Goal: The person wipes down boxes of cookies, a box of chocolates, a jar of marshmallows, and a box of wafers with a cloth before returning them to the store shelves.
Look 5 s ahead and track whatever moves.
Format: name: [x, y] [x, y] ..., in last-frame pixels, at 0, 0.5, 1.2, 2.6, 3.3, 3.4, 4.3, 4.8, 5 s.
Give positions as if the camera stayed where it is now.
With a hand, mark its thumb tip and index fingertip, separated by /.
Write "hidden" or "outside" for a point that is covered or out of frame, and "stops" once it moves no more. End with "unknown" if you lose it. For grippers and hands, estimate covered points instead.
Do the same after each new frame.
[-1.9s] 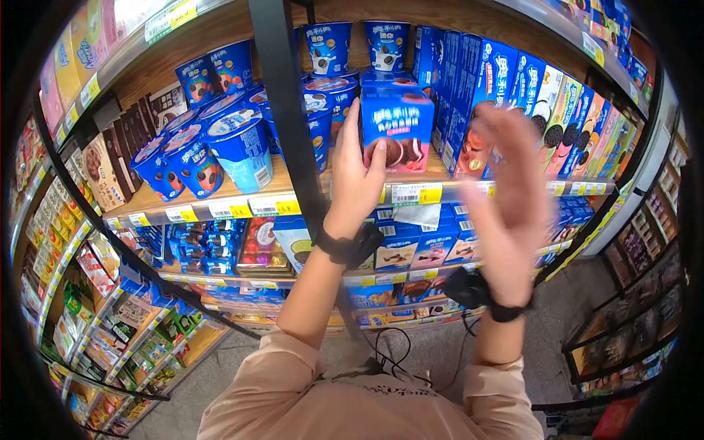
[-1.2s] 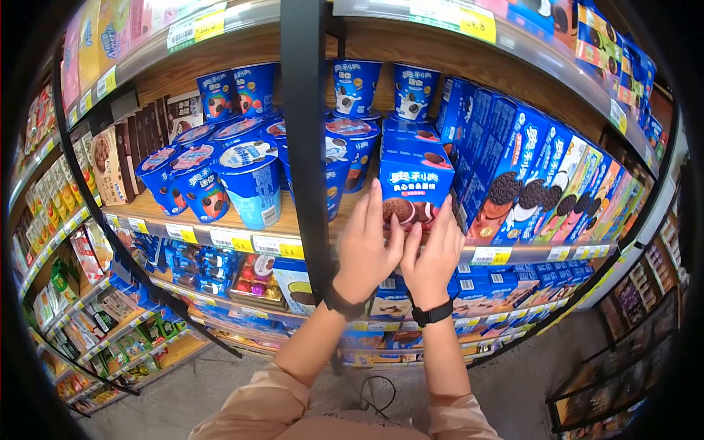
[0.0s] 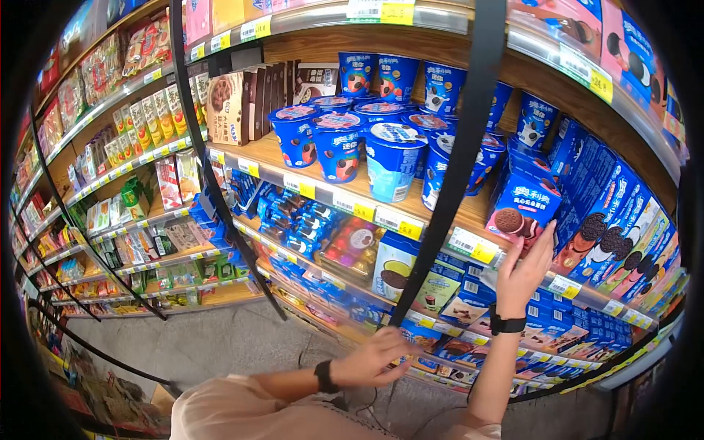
white cloth: [501, 282] [501, 282] [501, 282] [501, 282] [501, 282] [501, 282] [510, 284] [532, 295] [540, 306]
left hand: [407, 362]/[417, 349] [288, 335]/[291, 326] [282, 335]/[287, 327] [314, 377]/[322, 372] [516, 309]/[523, 283] [509, 314]/[519, 287] [514, 311]/[527, 299] [536, 319]/[550, 305] [545, 320]/[555, 309]
right hand: [523, 239]/[553, 222] [480, 236]/[494, 214] [495, 183]/[481, 162] outside outside outside outside [516, 422]/[517, 419] [554, 369]/[571, 355]

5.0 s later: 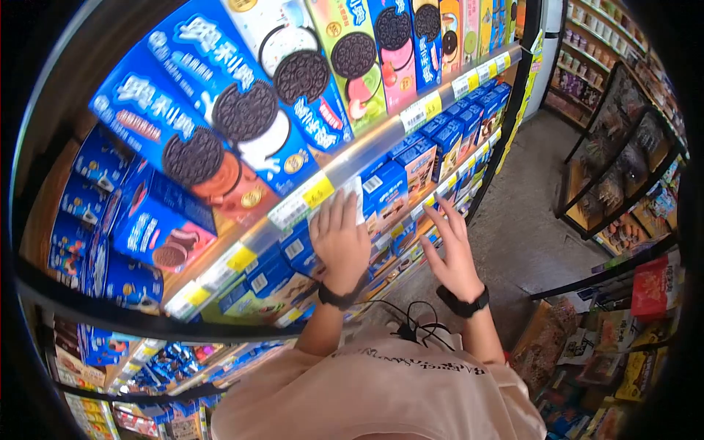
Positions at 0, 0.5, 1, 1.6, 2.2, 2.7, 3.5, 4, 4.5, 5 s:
white cloth: [343, 201] [341, 219] [447, 169] [463, 128] stops
blue and peach wafer roll box: [418, 167] [418, 167] [418, 167] [418, 167] [418, 167] [418, 167] [425, 166] [437, 179] [462, 205] [388, 287]
blue and peach wafer roll box: hidden hidden [423, 136] hidden hidden hidden [428, 133] [445, 148] [466, 161] [394, 230]
left hand: [355, 218]/[353, 195] [351, 208]/[340, 191] [453, 168]/[443, 156] [421, 156]/[413, 130] [433, 162]/[417, 127] [429, 161]/[418, 129] [443, 159]/[432, 130] [448, 176]/[441, 145] [465, 196]/[455, 169] [390, 306]/[363, 292]
right hand: [430, 240]/[431, 208] [419, 181]/[407, 147] [459, 166]/[448, 157] [473, 117]/[467, 112] stops

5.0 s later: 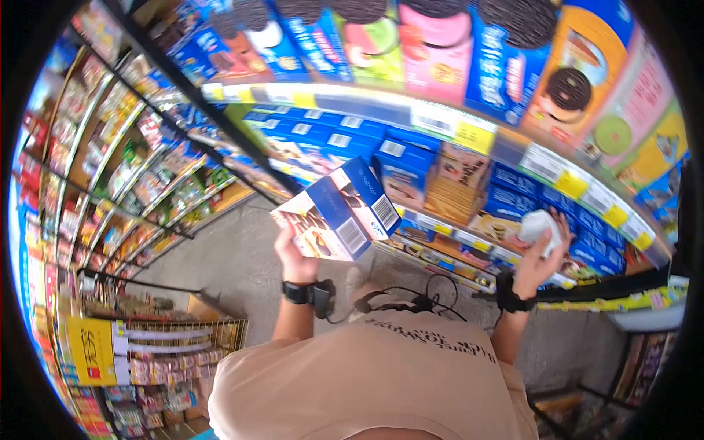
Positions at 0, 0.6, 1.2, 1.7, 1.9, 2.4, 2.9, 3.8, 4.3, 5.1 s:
blue and peach wafer roll box: [324, 223] [307, 199] [299, 210] [302, 208] [305, 206] [434, 254] [447, 231] stops
blue and peach wafer roll box: [368, 198] [330, 178] [312, 193] [316, 193] [320, 190] [436, 233] [468, 215] [461, 197] [462, 187] [468, 179]
left hand: [285, 223]/[297, 199] [281, 212]/[320, 194] [282, 219]/[314, 203] [285, 217]/[318, 203] [282, 219]/[318, 201] [407, 259]/[421, 216] [448, 236]/[490, 206] [442, 247]/[458, 223] [445, 247]/[455, 224] [453, 249]/[458, 225]
right hand: [549, 229]/[550, 216] [549, 234]/[554, 219] [550, 235]/[553, 219] [550, 236]/[554, 221] [549, 237]/[553, 221] [547, 237]/[551, 222] [545, 242]/[550, 227] [546, 236]/[550, 221] stops

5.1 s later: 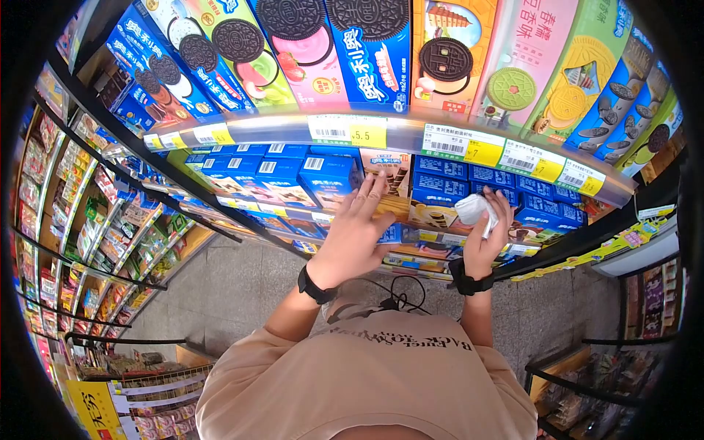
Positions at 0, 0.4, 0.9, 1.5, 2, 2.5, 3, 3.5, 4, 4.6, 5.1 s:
white cloth: [475, 211] [475, 211] [475, 211] [475, 211] [474, 211] [479, 207] [491, 186] [448, 176] [453, 181] [443, 178] [443, 178]
blue and peach wafer roll box: [385, 233] [384, 232] [388, 236] [389, 230] [385, 226] [389, 235] [367, 267] [348, 263] [311, 264] [235, 287] [256, 268]
blue and peach wafer roll box: [385, 176] [382, 179] [384, 177] [386, 192] [384, 175] [387, 202] [372, 223] [333, 242] [304, 239] [261, 281] [347, 205]
left hand: [391, 245]/[388, 222] [388, 249]/[385, 226] [388, 247]/[396, 223] [392, 246]/[391, 221] [389, 240]/[388, 216] [383, 244]/[400, 217] [356, 264]/[371, 251] [303, 277]/[311, 274] [281, 267]/[282, 266] [247, 292]/[252, 285] [243, 276]/[251, 263]
right hand: [485, 212]/[486, 197] [484, 212]/[485, 197] [484, 213]/[485, 198] [485, 212]/[486, 197] [484, 212]/[485, 197] [490, 210]/[488, 193] [502, 185]/[504, 167] [448, 177]/[456, 165] [451, 171]/[460, 172] [269, 306]/[265, 253] [343, 198]/[378, 182]

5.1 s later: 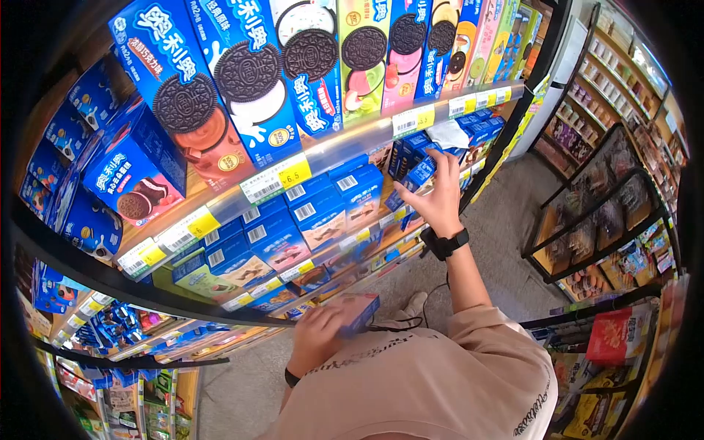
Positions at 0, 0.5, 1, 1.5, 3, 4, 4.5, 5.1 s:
blue and peach wafer roll box: [350, 315] [339, 319] [342, 326] stops
blue and peach wafer roll box: [412, 184] [400, 178] [390, 169] [389, 170] [390, 171] [390, 169] [391, 171] [385, 163]
left hand: [340, 337]/[345, 313] [334, 343]/[334, 320] stops
right hand: [401, 184]/[430, 151] [392, 170]/[409, 146] [376, 158]/[389, 142] [392, 141]/[396, 138] [397, 163]/[380, 147] [402, 164]/[386, 143] [394, 169]/[383, 147] [390, 157]/[384, 138]

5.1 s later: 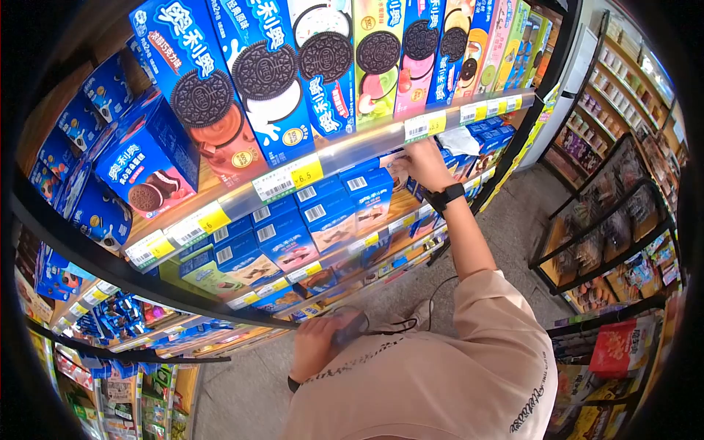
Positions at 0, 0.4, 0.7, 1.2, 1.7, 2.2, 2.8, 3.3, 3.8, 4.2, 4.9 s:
blue and peach wafer roll box: [345, 328] [342, 321] [342, 299] [307, 281] [322, 277] [421, 218] [408, 180] stops
left hand: [337, 339]/[340, 325] [329, 332]/[333, 313] [334, 314]/[321, 300] [281, 283]/[274, 268] [318, 299]/[293, 278] [366, 300]/[355, 270] [366, 305]/[364, 284] [370, 306]/[369, 287] [380, 302]/[378, 286] [370, 304]/[368, 290] [409, 277]/[409, 265]
right hand: [401, 162]/[395, 143] [416, 160]/[408, 143] [415, 185]/[410, 171] [367, 270]/[354, 239] [360, 276]/[364, 219] [402, 234]/[425, 192] [398, 198]/[411, 170] [434, 210]/[447, 195] [453, 196]/[450, 192] [427, 206]/[441, 195] [423, 182]/[411, 159]

